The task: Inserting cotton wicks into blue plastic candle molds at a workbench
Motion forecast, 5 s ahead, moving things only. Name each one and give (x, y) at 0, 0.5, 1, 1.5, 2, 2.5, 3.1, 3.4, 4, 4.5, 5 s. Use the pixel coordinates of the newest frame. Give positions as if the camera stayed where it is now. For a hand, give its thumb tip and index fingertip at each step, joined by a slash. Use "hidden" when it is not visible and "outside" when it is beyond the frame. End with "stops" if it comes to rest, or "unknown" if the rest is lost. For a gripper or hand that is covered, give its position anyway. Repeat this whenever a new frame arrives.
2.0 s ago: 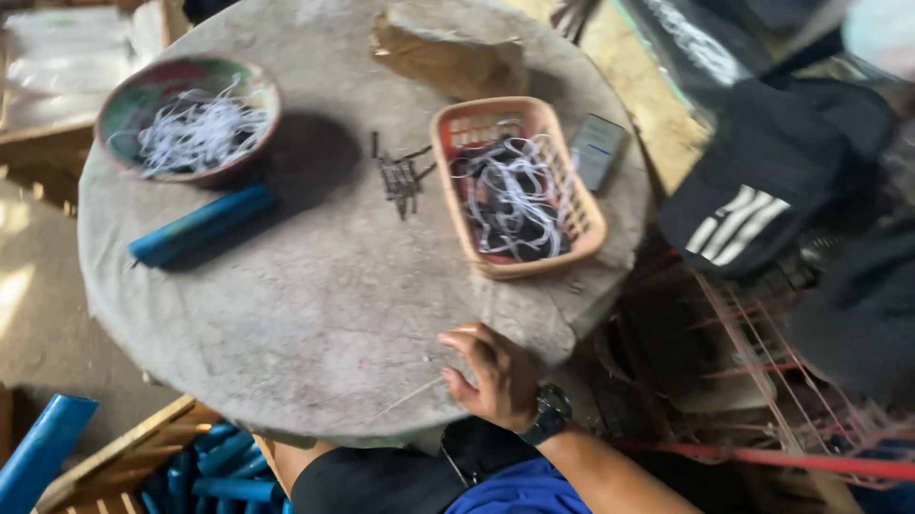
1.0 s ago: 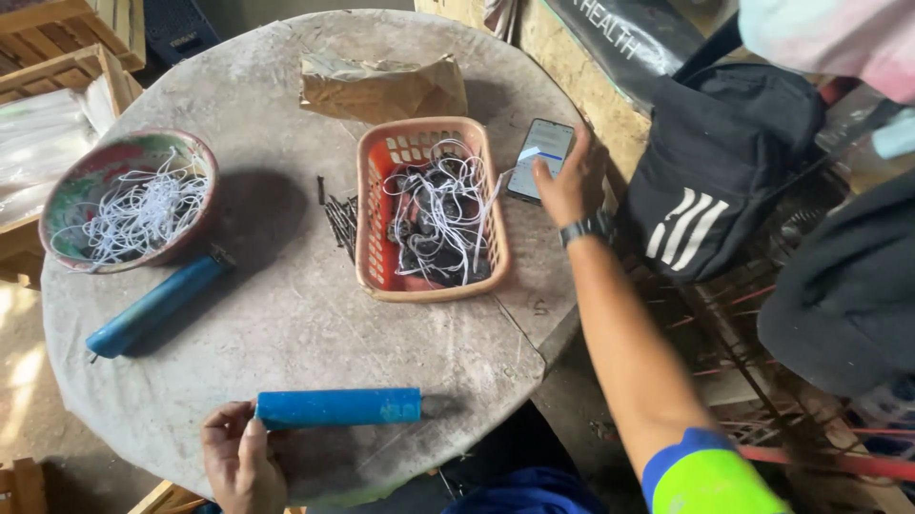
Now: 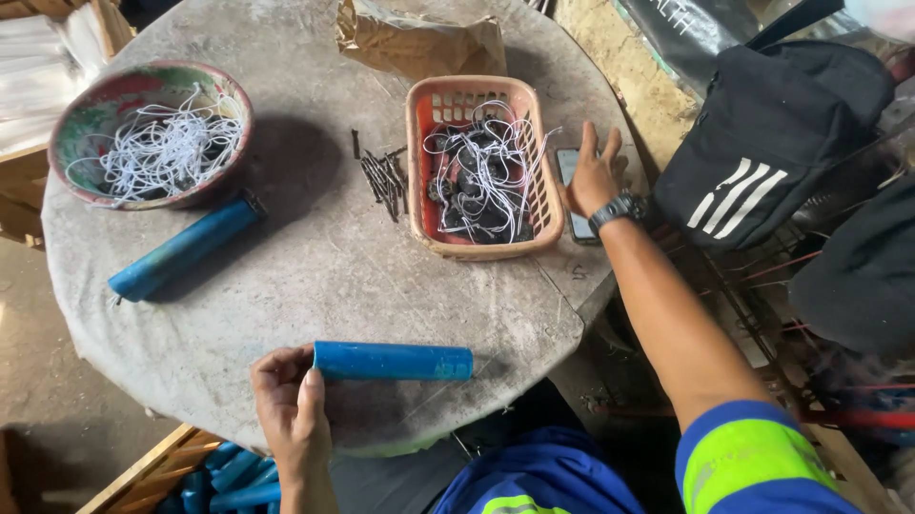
blue plastic candle mold tube: (393, 361) (404, 376) (483, 338) (498, 340) (500, 335) (501, 346) stops
smartphone: (582, 196) (586, 223) stops
black mold cap with white wick: hidden hidden hidden hidden (541, 168) (424, 256) outside outside (409, 492) (353, 431) (289, 419)
left hand: (308, 372)/(293, 355) (336, 391)/(311, 367) (498, 311)/(491, 271) (533, 162)/(527, 162) (538, 149)/(533, 155) (426, 181)/(433, 178) outside (392, 501)/(395, 506) (373, 503)/(399, 412) (376, 456)/(342, 385) (340, 406)/(289, 351)
right hand: (597, 175)/(587, 123) (570, 286)/(580, 245) (485, 374)/(487, 327) (511, 367)/(508, 324) (514, 366)/(511, 323) (572, 350)/(556, 325) (390, 444)/(372, 430) (449, 478)/(408, 455) (393, 266)/(384, 263) (457, 237)/(459, 225) (548, 280)/(541, 273)

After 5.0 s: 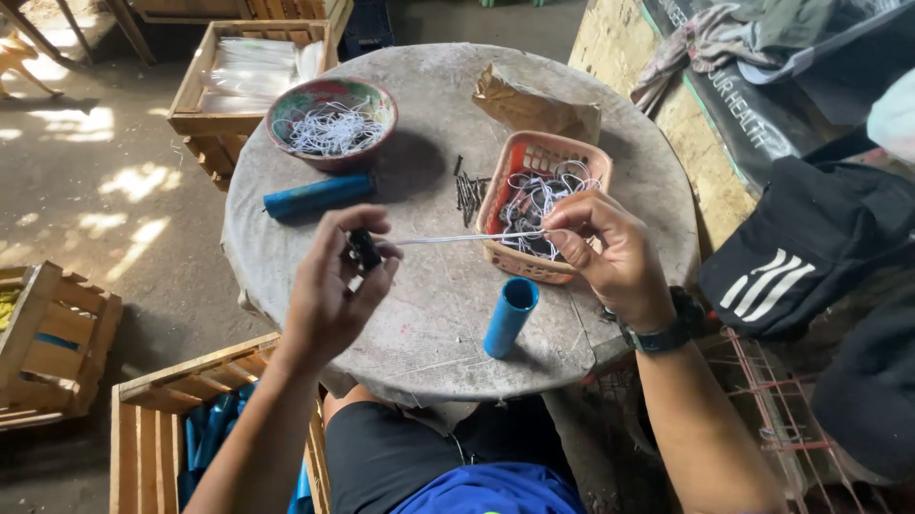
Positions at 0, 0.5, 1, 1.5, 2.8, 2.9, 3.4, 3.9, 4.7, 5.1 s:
black mold cap with white wick: (363, 250) (512, 295) (511, 304) (510, 301) (400, 338) (406, 341) (409, 338) (399, 325) (383, 329) (381, 329)
left hand: (391, 263)/(379, 212) (512, 322)/(560, 270) (518, 328)/(561, 283) (512, 329)/(558, 282) (410, 355)/(411, 333) (419, 342)/(422, 332) (420, 345)/(419, 333) (416, 346)/(410, 341) (412, 352)/(412, 352) (409, 350)/(404, 353)
right hand: (550, 231)/(548, 229) (540, 369)/(539, 370) (518, 365)/(523, 366) (517, 360)/(523, 354) (439, 354)/(444, 355) (438, 353)/(443, 351) (438, 339)/(445, 341) (442, 350)/(442, 349) (430, 353)/(429, 355) (428, 357)/(428, 351)

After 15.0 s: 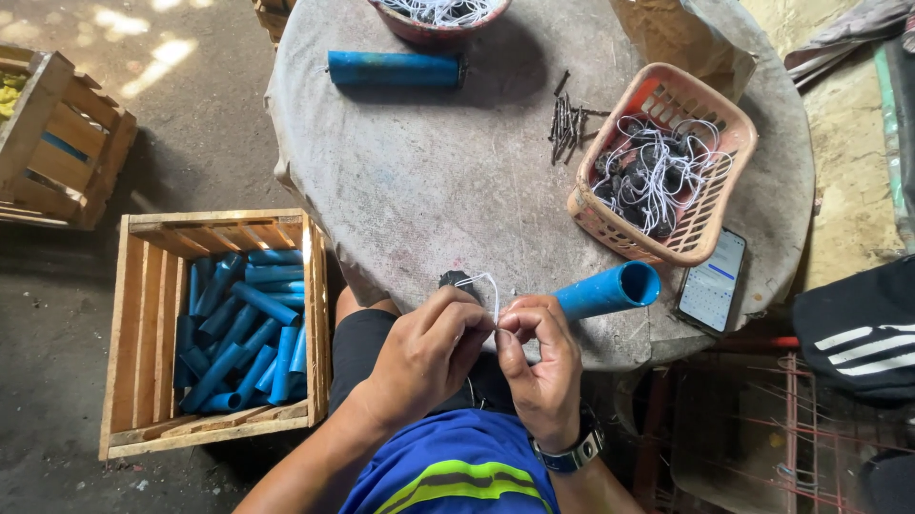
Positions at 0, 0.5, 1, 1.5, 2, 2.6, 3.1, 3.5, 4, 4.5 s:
black mold cap with white wick: (455, 283) (452, 283) (450, 284) (447, 285) (446, 283) (445, 283) (441, 283) (440, 281) (435, 276) (453, 304)
left hand: (484, 324)/(485, 322) (477, 326)/(478, 325) (474, 321)/(473, 322) (480, 330)/(475, 328) (476, 332)/(472, 327) (468, 324)/(471, 325) (466, 326)/(468, 325) (467, 325)/(467, 329) (463, 316)/(465, 310) (466, 313)/(475, 286)
right hand: (503, 331)/(500, 329) (496, 331)/(493, 327) (499, 332)/(501, 330) (501, 337)/(500, 331) (499, 339)/(499, 335) (495, 333)/(494, 328) (481, 338)/(488, 330) (488, 332)/(498, 332) (489, 330)/(502, 316) (502, 325)/(508, 320)

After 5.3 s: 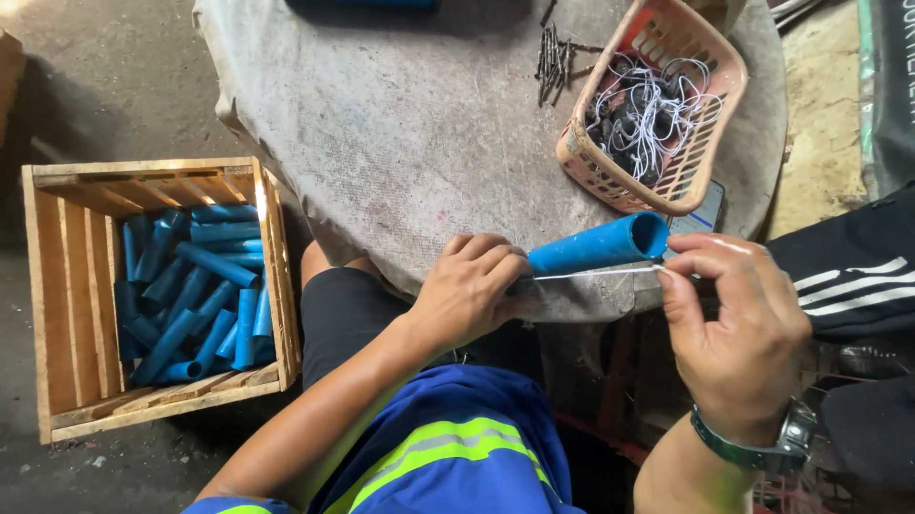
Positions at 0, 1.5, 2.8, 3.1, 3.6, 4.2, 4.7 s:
blue plastic candle mold tube: (595, 247) (595, 247) (595, 247) (595, 247) (616, 237) (569, 234) (602, 249)
black mold cap with white wick: (520, 283) (513, 284) (464, 268) (465, 258) (510, 231) (791, 221) (536, 256)
left hand: (541, 294)/(523, 273) (522, 297)/(512, 268) (473, 288)/(476, 245) (490, 288)/(493, 228) (507, 276)/(551, 186) (768, 285)/(879, 133) (530, 313)/(578, 215)
right hand: (668, 259)/(675, 268) (638, 265)/(650, 270) (645, 305)/(643, 305) (617, 291)/(612, 279) (572, 260)/(577, 230) (614, 236)/(556, 219) (630, 252)/(585, 234)

